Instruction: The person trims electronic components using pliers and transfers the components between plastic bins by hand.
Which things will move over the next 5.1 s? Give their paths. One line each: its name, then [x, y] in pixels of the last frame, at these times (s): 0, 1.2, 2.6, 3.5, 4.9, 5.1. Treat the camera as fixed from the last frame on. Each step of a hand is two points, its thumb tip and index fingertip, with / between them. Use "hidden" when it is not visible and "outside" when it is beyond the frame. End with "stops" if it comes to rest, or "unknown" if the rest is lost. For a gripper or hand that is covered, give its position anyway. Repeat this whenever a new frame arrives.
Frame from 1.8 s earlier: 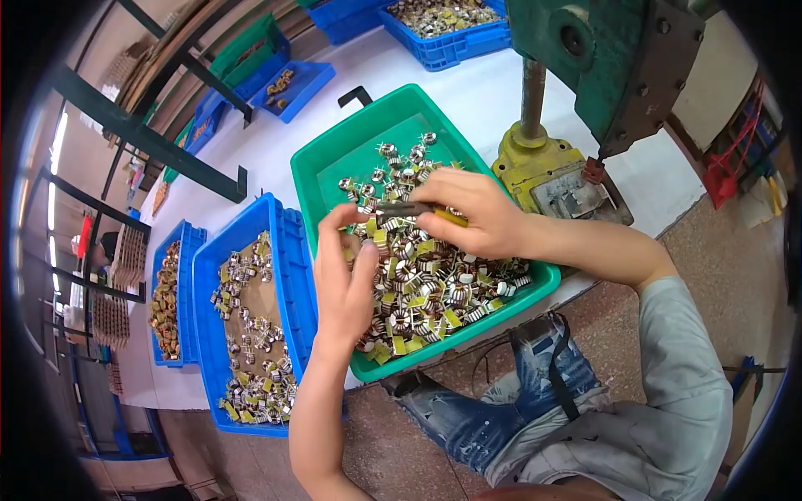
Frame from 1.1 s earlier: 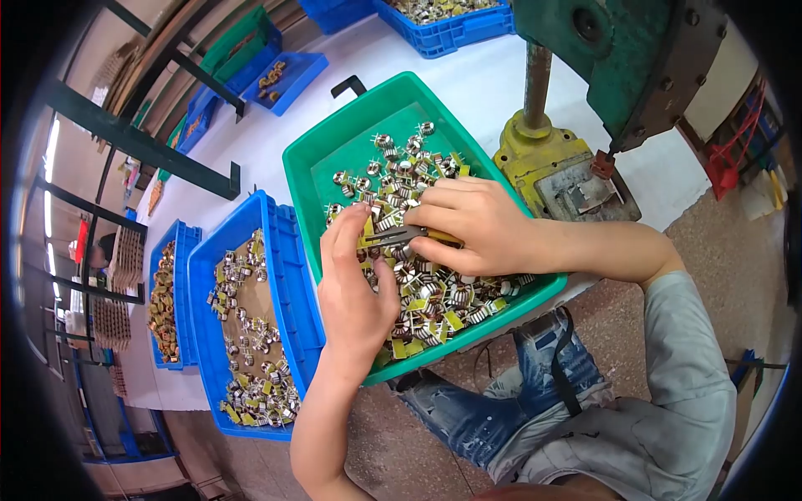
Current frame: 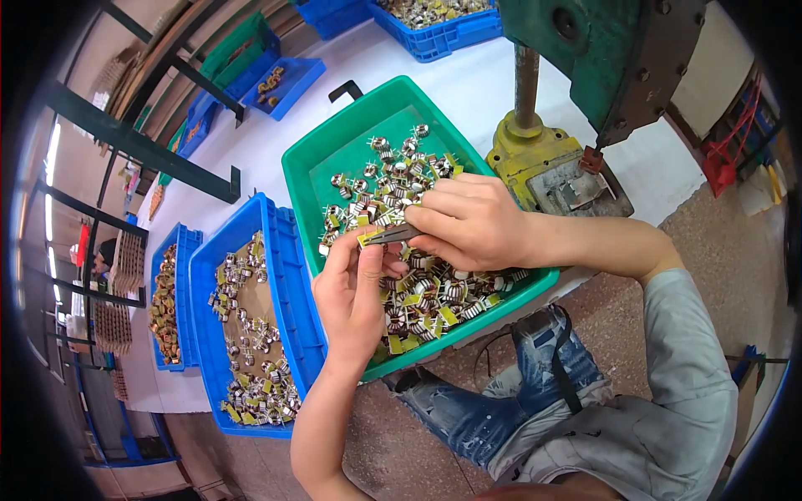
yellow-handled pliers: [409, 232] [408, 186] [416, 233] [418, 231] [405, 217] [406, 207]
left hand: [375, 246]/[384, 231] [400, 264]/[381, 227] [278, 338]/[255, 313] [278, 332]/[265, 311] [285, 296]/[269, 291] [286, 293]/[272, 285]
right hand: [418, 234]/[415, 215] [423, 200]/[409, 195] [411, 238]/[402, 227] [413, 245]/[396, 231] [410, 233]/[397, 220] [411, 219]/[400, 209]

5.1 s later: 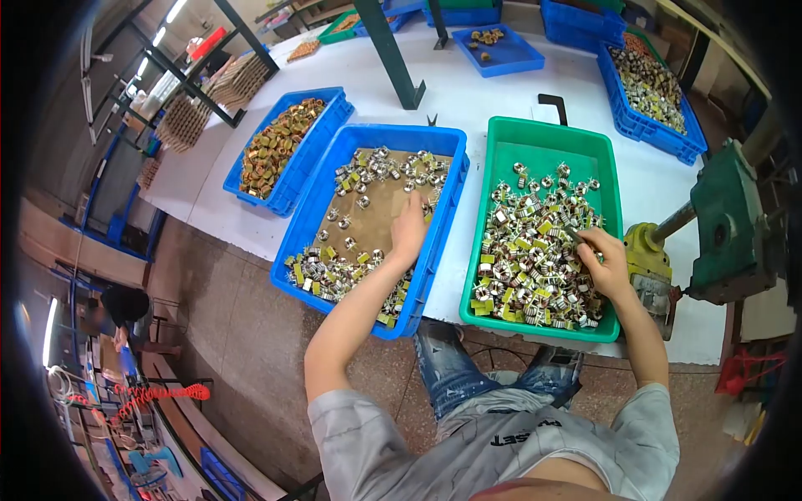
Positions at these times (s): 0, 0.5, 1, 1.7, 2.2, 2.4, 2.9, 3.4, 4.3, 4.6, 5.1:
yellow-handled pliers: [581, 240] [588, 232] [592, 206] [569, 239] [571, 278] [571, 298] [593, 267] [588, 269] [580, 200] [573, 197] [570, 220]
handful of wire coil components: [425, 212] [419, 202] [518, 201] [552, 247] [560, 250] [565, 262] [548, 262] [549, 257] [543, 230] [532, 220] [539, 219]
left hand: [428, 216]/[419, 202] [432, 207]/[424, 195] [498, 169]/[516, 153] [543, 220]/[556, 213] [544, 224]/[557, 236] [546, 229]/[557, 247] [530, 235]/[538, 256] [526, 226]/[543, 242] [565, 207]/[565, 214] [544, 202]/[545, 192] [548, 221]/[547, 213]
right hand: [580, 249]/[576, 238] [587, 240]/[583, 231] [580, 231]/[576, 204] [558, 243]/[564, 224] [569, 264]/[573, 262] [563, 285]/[563, 282] [574, 269]/[587, 251] [573, 274]/[585, 258] [578, 207]/[572, 202] [574, 205]/[567, 206] [572, 224]/[571, 217]

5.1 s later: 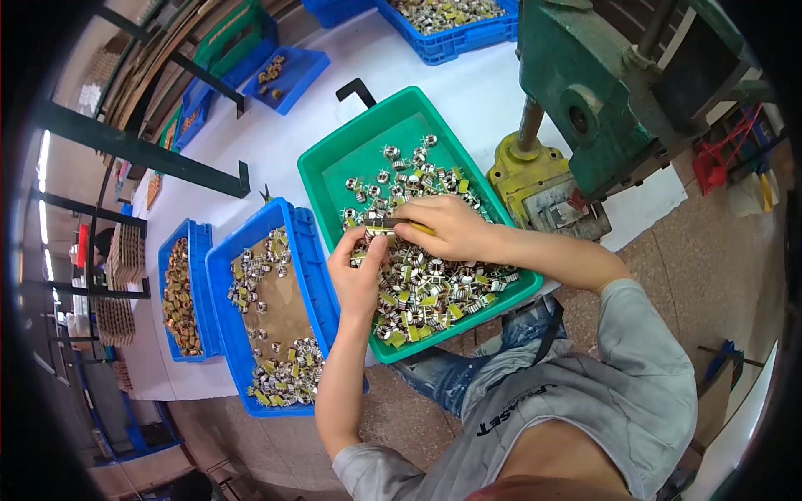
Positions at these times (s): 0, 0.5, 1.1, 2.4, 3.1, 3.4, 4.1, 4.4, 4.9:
yellow-handled pliers: [400, 223] [400, 216] [402, 215] [407, 217] [397, 229] [406, 213] [406, 202] [402, 213] [396, 250]
handful of wire coil components: [370, 245] [365, 249] [363, 242] [346, 254] [376, 248] [379, 244] [359, 247] [362, 264] [372, 256]
left hand: [379, 241]/[375, 232] [375, 242]/[374, 238] [374, 226]/[375, 225] [353, 239]/[353, 231] [375, 234]/[386, 231] [373, 237]/[380, 229] [353, 229]/[350, 213] [355, 253]/[352, 221] [380, 259]/[363, 223]
right hand: [402, 227]/[399, 219] [404, 226]/[403, 227] [410, 218]/[410, 204] [402, 235]/[401, 213] [405, 234]/[401, 222] [407, 227]/[404, 215] [409, 211]/[409, 210] [407, 221]/[404, 211] [403, 255]/[404, 248]

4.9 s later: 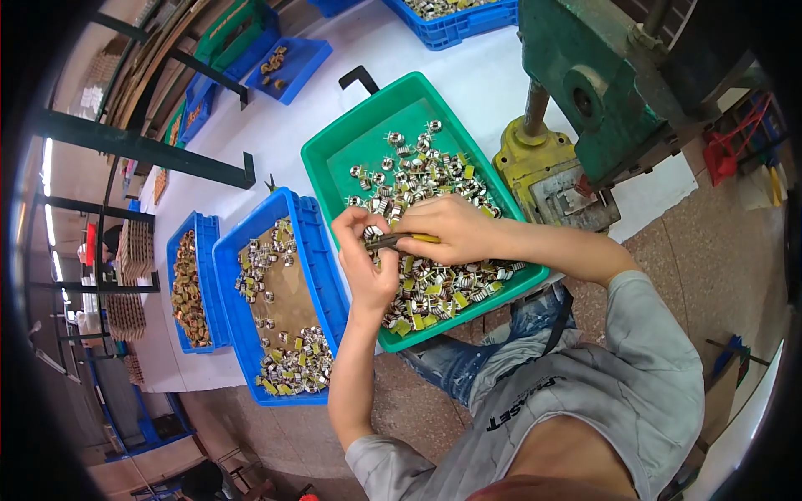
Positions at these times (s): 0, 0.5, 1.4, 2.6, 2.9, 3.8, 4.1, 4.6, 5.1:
yellow-handled pliers: [399, 238] [402, 219] [407, 197] [411, 206] [408, 218] [404, 221] [411, 198] [406, 246] [413, 200]
handful of wire coil components: [373, 244] [373, 237] [359, 247] [375, 238] [363, 238] [383, 237] [365, 255] [393, 258] [389, 229]
left hand: [382, 247]/[364, 211] [377, 227]/[389, 228] [355, 225]/[346, 211] [385, 232]/[377, 212] [369, 230]/[371, 220] [378, 234]/[380, 225] [345, 221]/[354, 206] [369, 242]/[379, 211] [394, 226]/[394, 215]
right hand: [406, 244]/[407, 236] [411, 224]/[410, 212] [411, 207]/[404, 195] [409, 227]/[406, 216] [406, 232]/[406, 220] [412, 228]/[412, 225] [411, 213]/[408, 201] [405, 265]/[400, 245] [410, 225]/[409, 219]

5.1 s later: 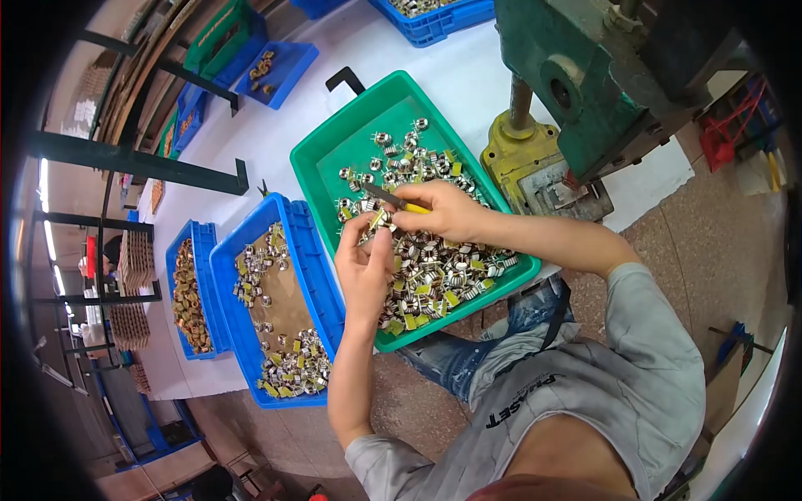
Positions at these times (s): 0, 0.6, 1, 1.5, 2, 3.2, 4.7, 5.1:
yellow-handled pliers: [396, 202] [389, 224] [389, 222] [390, 224] [391, 208] [386, 250] [391, 226] [391, 227]
handful of wire coil components: [373, 232] [358, 243] [361, 240] [367, 242] [348, 264] [361, 263] [359, 236] [362, 234]
left hand: [378, 229]/[379, 217] [364, 236]/[360, 228] [368, 236]/[364, 228] [366, 242]/[361, 229] [319, 224]/[340, 210] [330, 257]/[332, 217] [361, 238]/[364, 227] [361, 236]/[362, 225]
right hand: [394, 227]/[393, 221] [395, 237]/[393, 227] [399, 221]/[393, 210] [399, 231]/[393, 222] [396, 214]/[398, 205] [394, 255]/[390, 242] [401, 234]/[394, 225] [400, 235]/[390, 227]

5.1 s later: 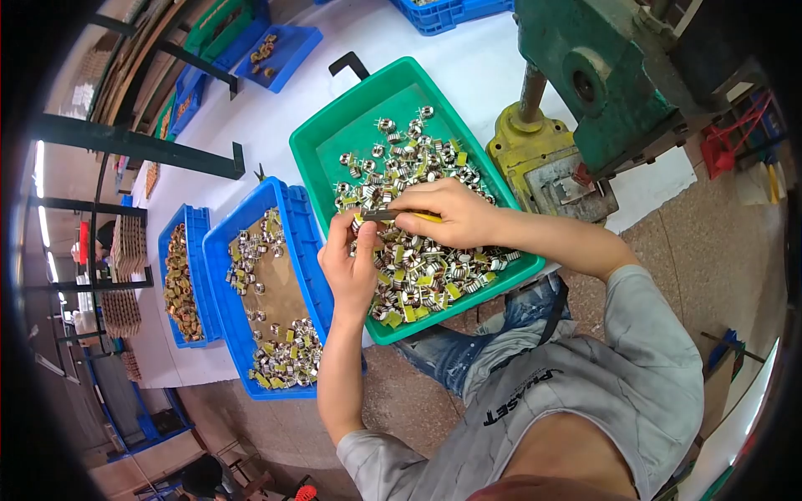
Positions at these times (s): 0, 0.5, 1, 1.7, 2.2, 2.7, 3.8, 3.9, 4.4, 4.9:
yellow-handled pliers: [396, 214] [405, 188] [401, 180] [396, 199] [397, 202] [400, 207] [400, 207] [399, 207] [399, 210] hidden
left hand: [363, 223]/[365, 212] [376, 216]/[374, 209] [300, 312]/[285, 291] [319, 347]/[292, 320] [313, 334]/[282, 301] [310, 332]/[285, 303] [321, 329]/[303, 305] [322, 327]/[306, 304] [320, 326]/[305, 306] [319, 324]/[310, 312]
right hand: [405, 223]/[395, 215] [410, 200]/[403, 183] [408, 196]/[400, 187] [403, 207]/[394, 197] [404, 211]/[397, 199] [404, 217]/[398, 206] stops

